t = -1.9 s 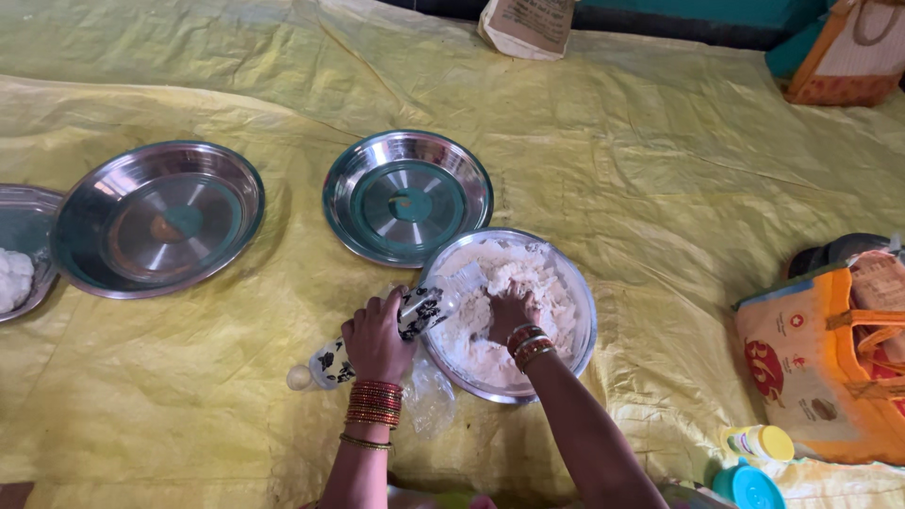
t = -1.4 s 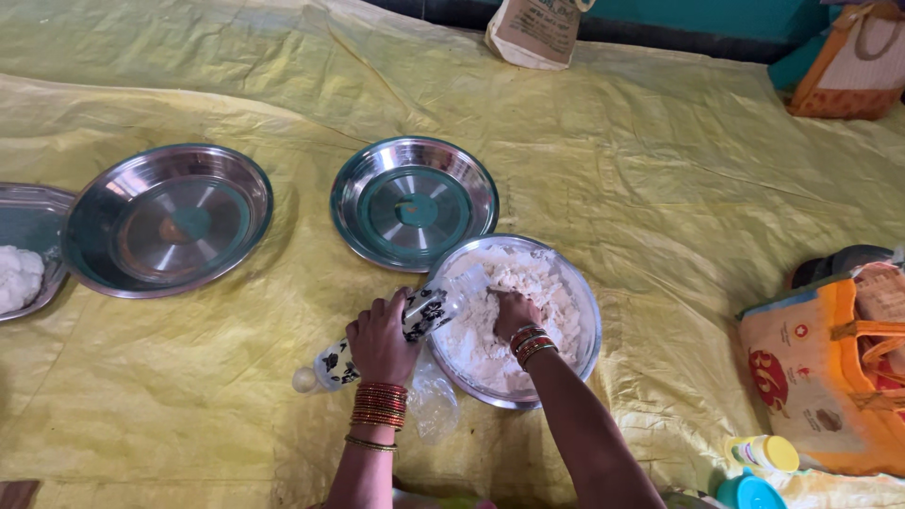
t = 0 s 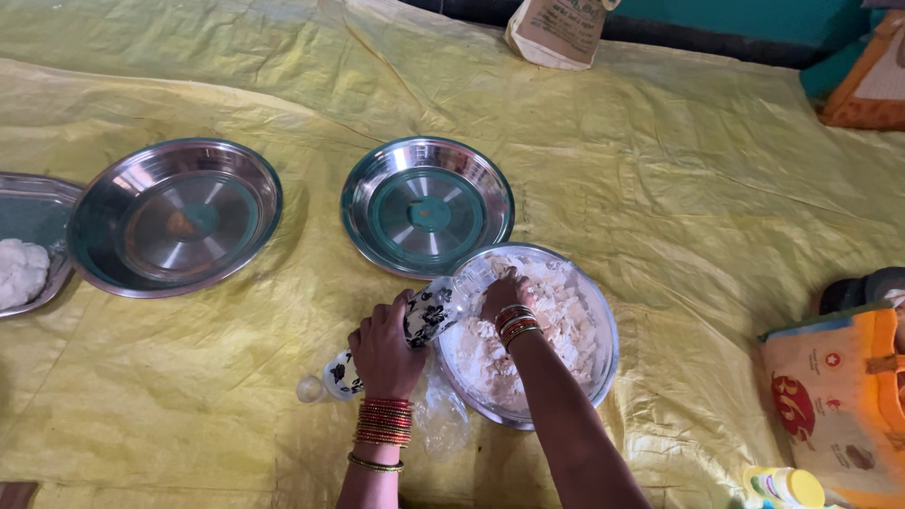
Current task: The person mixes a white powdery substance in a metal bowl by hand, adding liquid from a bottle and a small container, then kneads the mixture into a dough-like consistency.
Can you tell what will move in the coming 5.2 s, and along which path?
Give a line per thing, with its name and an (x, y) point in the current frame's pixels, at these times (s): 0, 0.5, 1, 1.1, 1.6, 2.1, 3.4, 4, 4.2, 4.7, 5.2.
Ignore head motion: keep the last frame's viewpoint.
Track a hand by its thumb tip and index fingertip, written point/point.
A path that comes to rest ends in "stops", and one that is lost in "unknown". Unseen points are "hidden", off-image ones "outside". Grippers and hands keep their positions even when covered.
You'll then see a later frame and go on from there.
right hand: (487, 311)/(499, 289) (488, 302)/(511, 283) (523, 331)/(539, 283) (529, 333)/(544, 283) (518, 319)/(519, 282) (529, 308)/(539, 288) (543, 356)/(537, 318) (551, 343)/(553, 319) (522, 359)/(540, 307) (497, 350)/(506, 301) (521, 323)/(541, 293)

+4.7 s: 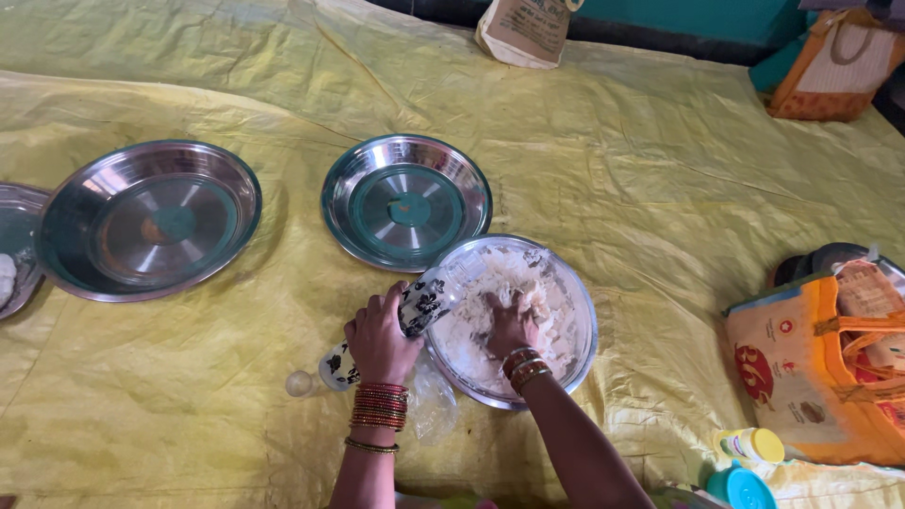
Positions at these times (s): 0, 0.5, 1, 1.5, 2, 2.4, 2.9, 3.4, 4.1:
right hand: (480, 339)/(488, 292) (503, 313)/(521, 284) (517, 312)/(511, 281) (534, 297)/(538, 270) (546, 301)/(520, 266) (531, 281)/(537, 257) (530, 265)/(548, 243) (541, 265)/(531, 255) (523, 299)/(509, 281)

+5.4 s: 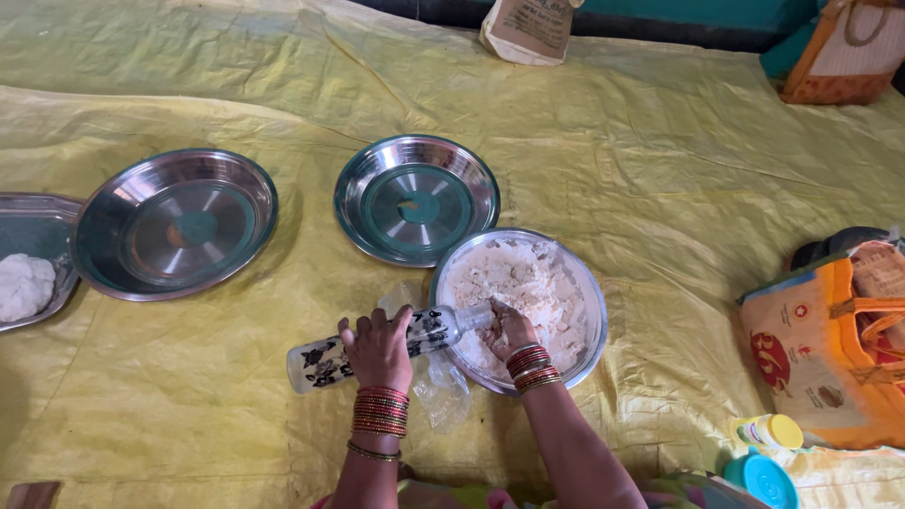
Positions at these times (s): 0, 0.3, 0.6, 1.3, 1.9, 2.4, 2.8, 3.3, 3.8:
clear bottle with black floral pattern: (387, 344) (386, 344) (393, 335) (350, 276) (347, 295) (345, 313) stops
left hand: (392, 339)/(406, 310) (392, 337)/(404, 308) (392, 342)/(406, 301) (394, 287)/(334, 270) (386, 302)/(327, 296) (398, 324)/(338, 354) (447, 339)/(421, 320) (450, 340)/(432, 315) (444, 335)/(430, 306)
right hand: (495, 301)/(492, 307) (495, 302)/(496, 309) (486, 294)/(482, 296) (535, 344)/(534, 342) (510, 372)/(508, 343) (498, 332)/(490, 307) (488, 344)/(475, 333) (500, 353)/(489, 322) (477, 337)/(450, 311)

